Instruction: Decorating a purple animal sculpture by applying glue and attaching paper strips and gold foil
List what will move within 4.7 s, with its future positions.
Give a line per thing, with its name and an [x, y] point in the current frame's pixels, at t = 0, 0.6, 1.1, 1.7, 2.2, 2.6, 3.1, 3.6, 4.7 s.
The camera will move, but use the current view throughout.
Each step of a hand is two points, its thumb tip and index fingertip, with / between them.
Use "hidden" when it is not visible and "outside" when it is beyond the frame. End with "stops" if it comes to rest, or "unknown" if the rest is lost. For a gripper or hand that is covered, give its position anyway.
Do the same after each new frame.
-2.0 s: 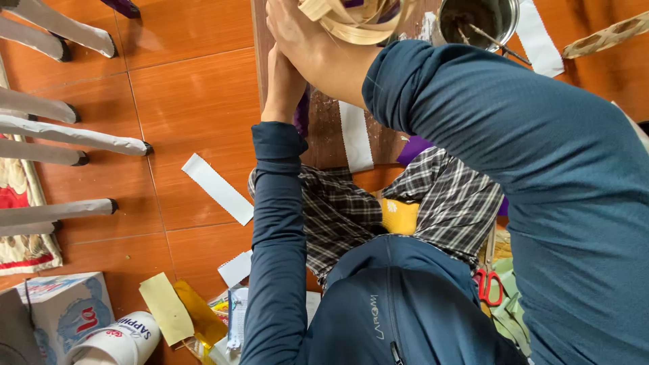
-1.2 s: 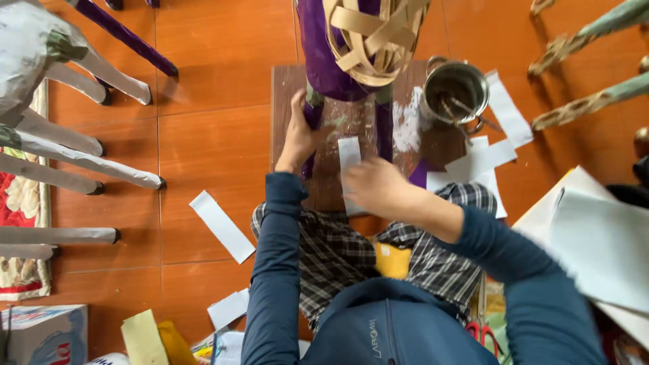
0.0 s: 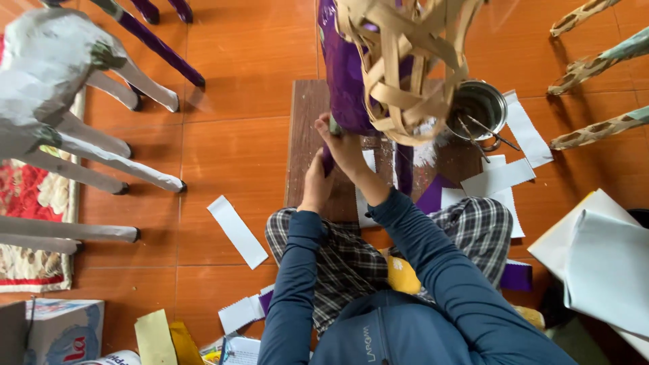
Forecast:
purple horse sculpture with woven bamboo head: [370, 81] [373, 74] [374, 93] [374, 93] [374, 93] [374, 93] [374, 93] [353, 48] [360, 36]
purple paper strip with white back: [366, 193] [366, 193] [366, 193] [366, 193] [368, 168] [360, 182] [316, 60] outside outside
left hand: [337, 170]/[325, 147] [337, 168]/[326, 143] [335, 182]/[304, 153] [369, 219]/[344, 205] [365, 211]/[371, 201] [360, 195]/[355, 172] [287, 73]/[285, 65] outside [303, 12]/outside
right hand: [315, 124]/[317, 124] [322, 103]/[318, 119] [361, 169]/[359, 167] [399, 226]/[396, 224] [384, 209]/[378, 193] [374, 179]/[372, 179] [457, 15]/[449, 14] outside [387, 31]/[382, 5]

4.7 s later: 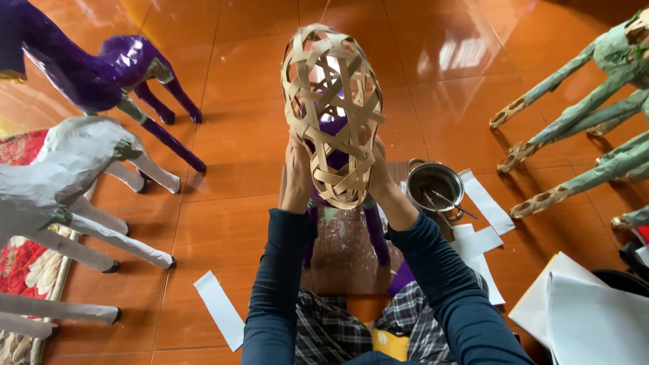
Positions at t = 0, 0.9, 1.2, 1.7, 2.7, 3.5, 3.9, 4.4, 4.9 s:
purple horse sculpture with woven bamboo head: [337, 152] [344, 173] [335, 169] stops
purple paper strip with white back: hidden hidden hidden [505, 330] [500, 341] [379, 314] [385, 285] [367, 267] [363, 265]
thin wooden glue stick: [446, 216] [446, 216] [446, 216] [446, 216] [446, 216] [446, 216] [446, 216] [437, 209] [428, 214]
left hand: [296, 137]/[309, 122] [240, 179]/[244, 171] [291, 265]/[297, 269] outside [378, 342]/[398, 348] [365, 304]/[369, 309] [361, 313]/[362, 303] [352, 276]/[354, 275] [346, 276]/[341, 277]
right hand: [361, 145]/[356, 128] [406, 156]/[409, 148] [414, 253]/[413, 248] [490, 303]/[488, 304] [506, 357]/[501, 349] [385, 302]/[377, 301] [404, 259]/[392, 251] [439, 223]/[448, 217] [433, 242]/[433, 230]

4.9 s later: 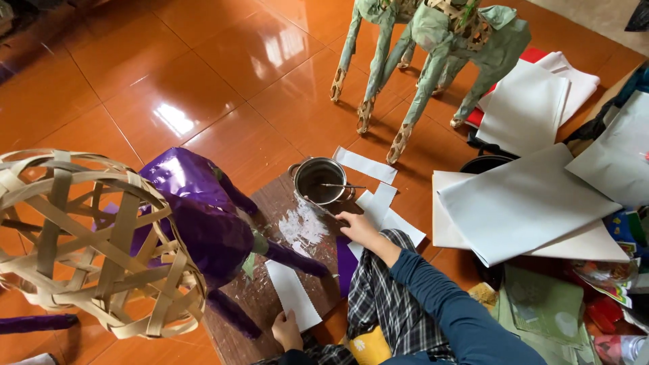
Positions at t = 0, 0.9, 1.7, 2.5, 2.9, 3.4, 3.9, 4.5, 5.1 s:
purple horse sculpture with woven bamboo head: [182, 233] [182, 233] [182, 233] [182, 233] [182, 233] [182, 233] [182, 233] [182, 233] [177, 219]
purple paper strip with white back: [292, 294] [289, 296] [296, 290] [282, 297] [290, 309] [264, 327] [264, 323] [258, 324] [237, 292]
white-backed paper strip: hidden [293, 297] [271, 293] stops
thin wooden glue stick: [322, 208] [335, 308] [298, 298] [312, 309] [280, 293] [300, 298] hidden hidden [281, 309]
left hand: [289, 307]/[287, 310] [293, 301]/[290, 301] [303, 309]/[307, 306] [290, 313]/[293, 309] [293, 324]/[300, 323] [257, 326]/[253, 323] [259, 332]/[258, 309] [242, 339]/[238, 311] [216, 300]/[217, 292]
right hand: [341, 228]/[336, 217] [348, 299]/[354, 309] [334, 312]/[317, 300] [330, 312]/[320, 305] [305, 301]/[297, 293] [324, 316]/[311, 304] [282, 326]/[275, 318] [272, 292]/[256, 314] [31, 212]/[0, 157]

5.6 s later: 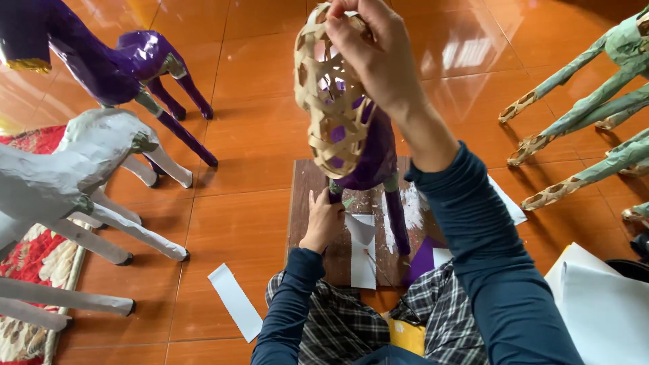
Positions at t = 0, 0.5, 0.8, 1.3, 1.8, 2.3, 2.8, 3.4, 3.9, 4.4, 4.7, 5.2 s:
purple horse sculpture with woven bamboo head: [357, 137] [343, 144] [347, 138] [363, 132] [355, 133] [357, 141] [357, 142] [357, 135] [356, 134] [361, 140] [359, 137] [355, 137]
purple paper strip with white back: [360, 228] [361, 223] [363, 221] [363, 225] [361, 227] [359, 225] [357, 229] [359, 226] [365, 254] [342, 232] [336, 211] [333, 202]
left hand: [342, 212]/[343, 210] [342, 209]/[343, 208] [341, 207]/[343, 207] [343, 208]/[344, 207] [338, 209]/[341, 207] [339, 209]/[340, 208] [339, 209]/[340, 209] [337, 212]/[340, 209] [347, 242]/[346, 241] [323, 194]/[325, 189] [331, 158]/[298, 105] [334, 143]/[309, 99]
right hand: [329, 24]/[328, 25] [299, 34]/[303, 35] [310, 29]/[310, 27] [372, 30]/[360, 18] [379, 80]/[330, 47] [377, 100]/[319, 96] [392, 88]/[316, 109] [414, 100]/[389, 66] [368, 247]/[355, 227] [410, 99]/[406, 91] [403, 98]/[406, 94] [384, 105]/[393, 110]

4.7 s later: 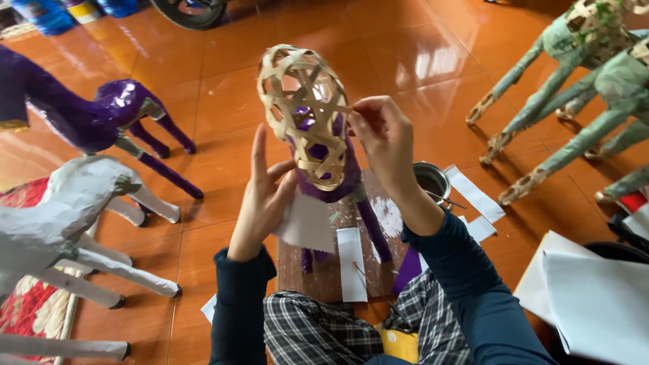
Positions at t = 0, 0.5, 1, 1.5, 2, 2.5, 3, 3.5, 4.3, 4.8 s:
purple paper strip with white back: [306, 223] [304, 215] [312, 217] [321, 216] [323, 242] [325, 226] [321, 219] [316, 173] [339, 195] [327, 194]
left hand: [295, 173]/[261, 129] [296, 160]/[273, 122] [304, 164]/[280, 124] [308, 168]/[278, 125] [318, 200]/[311, 182] [296, 197]/[297, 191] [330, 263]/[337, 272] [297, 181]/[316, 182] [302, 211]/[327, 198] [294, 185]/[317, 192]
right hand: [351, 113]/[355, 108] [336, 121]/[345, 124] [311, 55]/[304, 35] [301, 57]/[290, 43] [348, 236]/[351, 247] [357, 206]/[331, 211] [339, 201]/[309, 222] [363, 163]/[329, 170] [365, 189]/[336, 209] [372, 178]/[340, 199]

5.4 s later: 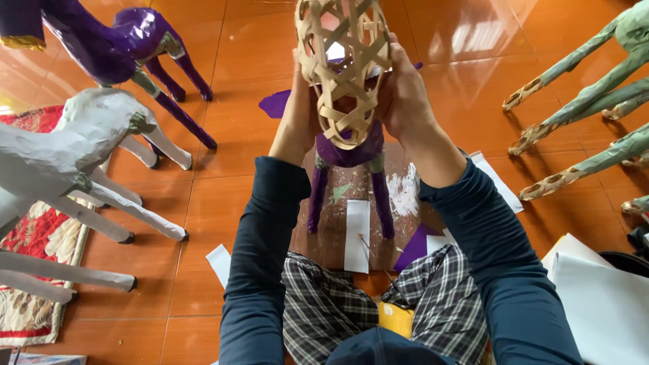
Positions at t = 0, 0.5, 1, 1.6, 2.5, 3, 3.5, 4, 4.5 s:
purple horse sculpture with woven bamboo head: [347, 106] [344, 81] [356, 163] [360, 205] [362, 193] [363, 186] [364, 185] [365, 179] [370, 165]
purple paper strip with white back: [340, 86] [343, 74] [373, 249] [377, 277] [375, 261] [370, 250] [370, 246] [371, 234] [367, 216]
left hand: [292, 62]/[333, 74] [322, 109]/[332, 111] [352, 277]/[353, 266] [337, 284]/[349, 282] [371, 272]/[364, 268] [375, 243]/[350, 231] [372, 243]/[350, 225] [379, 247]/[362, 222] [371, 241]/[374, 225]
right hand: [394, 46]/[374, 32] [400, 53]/[373, 41] [408, 261]/[396, 252] [412, 268]/[398, 266] [399, 251]/[398, 240] [378, 255]/[390, 236] [389, 268]/[390, 228] [387, 254]/[388, 235] [392, 241]/[396, 221]

